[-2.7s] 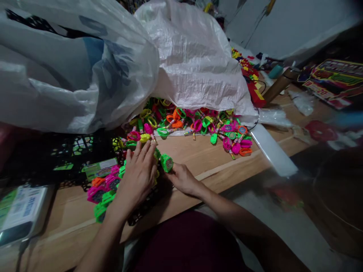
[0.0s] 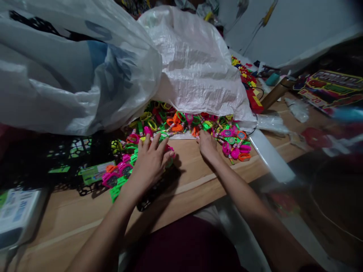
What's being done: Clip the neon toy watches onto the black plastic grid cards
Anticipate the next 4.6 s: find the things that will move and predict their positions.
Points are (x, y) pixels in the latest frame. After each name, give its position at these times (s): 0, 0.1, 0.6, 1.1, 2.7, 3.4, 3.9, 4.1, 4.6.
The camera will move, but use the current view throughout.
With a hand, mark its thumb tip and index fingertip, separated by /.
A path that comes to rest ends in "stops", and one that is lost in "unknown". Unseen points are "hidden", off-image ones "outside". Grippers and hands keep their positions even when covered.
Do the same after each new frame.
orange toy watch: (196, 133) (197, 137) (149, 201) (134, 211) (135, 209) stops
pink toy watch: hidden hidden hidden hidden (227, 161) (210, 172) (194, 190) (183, 195) (147, 193)
left hand: (172, 153)/(167, 139) (162, 156)/(159, 139) (131, 182)/(136, 165) (131, 182)/(138, 165) (129, 185)/(128, 165) (133, 192)/(134, 171) (129, 194)/(129, 173) (131, 195)/(128, 172) (133, 198)/(126, 175)
right hand: (200, 140)/(200, 136) (201, 143)/(201, 140) (156, 206)/(151, 208) (154, 212)/(142, 213) (226, 152)/(223, 152) (225, 173)/(218, 169) (193, 177)/(188, 179) (186, 182)/(182, 184) (152, 198)/(143, 200)

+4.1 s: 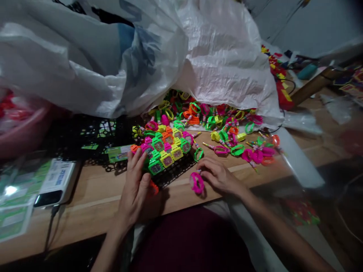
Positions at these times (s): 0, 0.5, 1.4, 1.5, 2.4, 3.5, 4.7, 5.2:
pink toy watch: (197, 183) (162, 177) (150, 182) hidden hidden hidden hidden hidden
green toy watch: (199, 155) (199, 155) (199, 155) (197, 156) (165, 178) (170, 176) stops
pink toy watch: (221, 151) (221, 151) (221, 151) (221, 151) (221, 151) (221, 151) (230, 155) (205, 162)
left hand: (149, 175)/(148, 154) (151, 178)/(146, 156) (158, 176)/(163, 172) (157, 176)/(162, 172) (159, 176)/(168, 159) (156, 174)/(158, 152) (167, 170)/(168, 151) (166, 169)/(168, 151)
right hand: (200, 172)/(196, 173) (166, 182)/(159, 183) (197, 146)/(194, 147) unknown

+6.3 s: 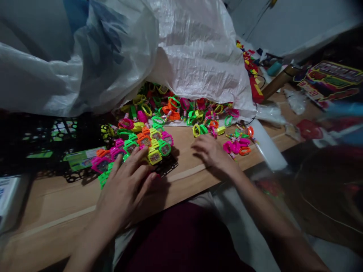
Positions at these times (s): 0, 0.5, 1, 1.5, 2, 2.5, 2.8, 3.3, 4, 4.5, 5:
green toy watch: (211, 156) (210, 163) (174, 158) (156, 169) (157, 172) hidden hidden hidden hidden hidden hidden
yellow toy watch: (197, 131) (197, 131) (197, 131) (197, 131) (197, 131) (188, 146) (167, 166) (167, 172) (169, 174) stops
green toy watch: hidden hidden (208, 131) (208, 131) (208, 131) (208, 131) (208, 131) (208, 131) (184, 154) (187, 159) hidden
left hand: (155, 177)/(154, 173) (150, 176)/(150, 175) (148, 175)/(145, 177) (152, 175)/(155, 164) (157, 166)/(154, 168) (156, 166)/(154, 169) (155, 165)/(153, 168) (161, 167)/(162, 161) (163, 166)/(159, 162) (169, 166)/(174, 155) (169, 164)/(169, 160)
right hand: (194, 152)/(190, 151) (205, 155)/(196, 157) (178, 169)/(174, 171) (165, 179)/(155, 176) (203, 141)/(201, 137) (186, 160)/(184, 159) (175, 176)/(167, 178) (181, 165)/(175, 166) (175, 167)/(173, 167) (173, 174)/(168, 174) (225, 160)/(225, 157)

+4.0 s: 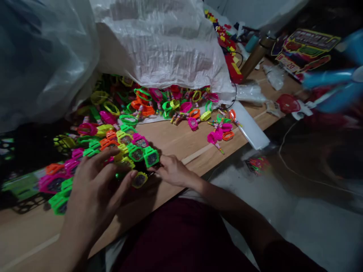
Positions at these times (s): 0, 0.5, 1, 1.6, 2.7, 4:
green toy watch: (151, 157) (146, 167) hidden hidden hidden hidden
pink toy watch: (212, 138) (212, 138) (208, 142) (155, 167) (144, 178) hidden
pink toy watch: (193, 124) (193, 124) (193, 124) (193, 124) (167, 132) (148, 174)
left hand: (132, 173)/(129, 169) (140, 171)/(144, 158) (141, 169)/(142, 164) (142, 168)/(143, 162) (142, 167)/(143, 148) (129, 166)/(135, 145)
right hand: (156, 168)/(154, 168) (155, 175)/(150, 177) (209, 149)/(210, 147) (165, 175)/(153, 175) (180, 129)/(176, 127) (161, 175)/(145, 169)

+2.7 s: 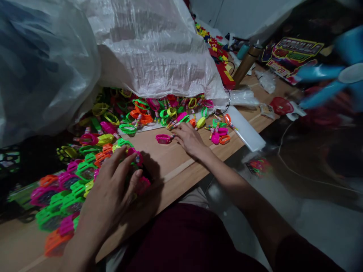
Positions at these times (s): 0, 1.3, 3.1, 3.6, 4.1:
pink toy watch: (164, 139) (147, 181) hidden hidden hidden
clear plastic bag: hidden hidden (243, 115) (199, 111) (174, 135)
left hand: (140, 174)/(140, 155) (128, 174)/(133, 153) unknown
right hand: (177, 136)/(172, 134) (159, 181)/(144, 176) (240, 101)/(238, 103) (179, 130)/(173, 131) (167, 124)/(172, 119)

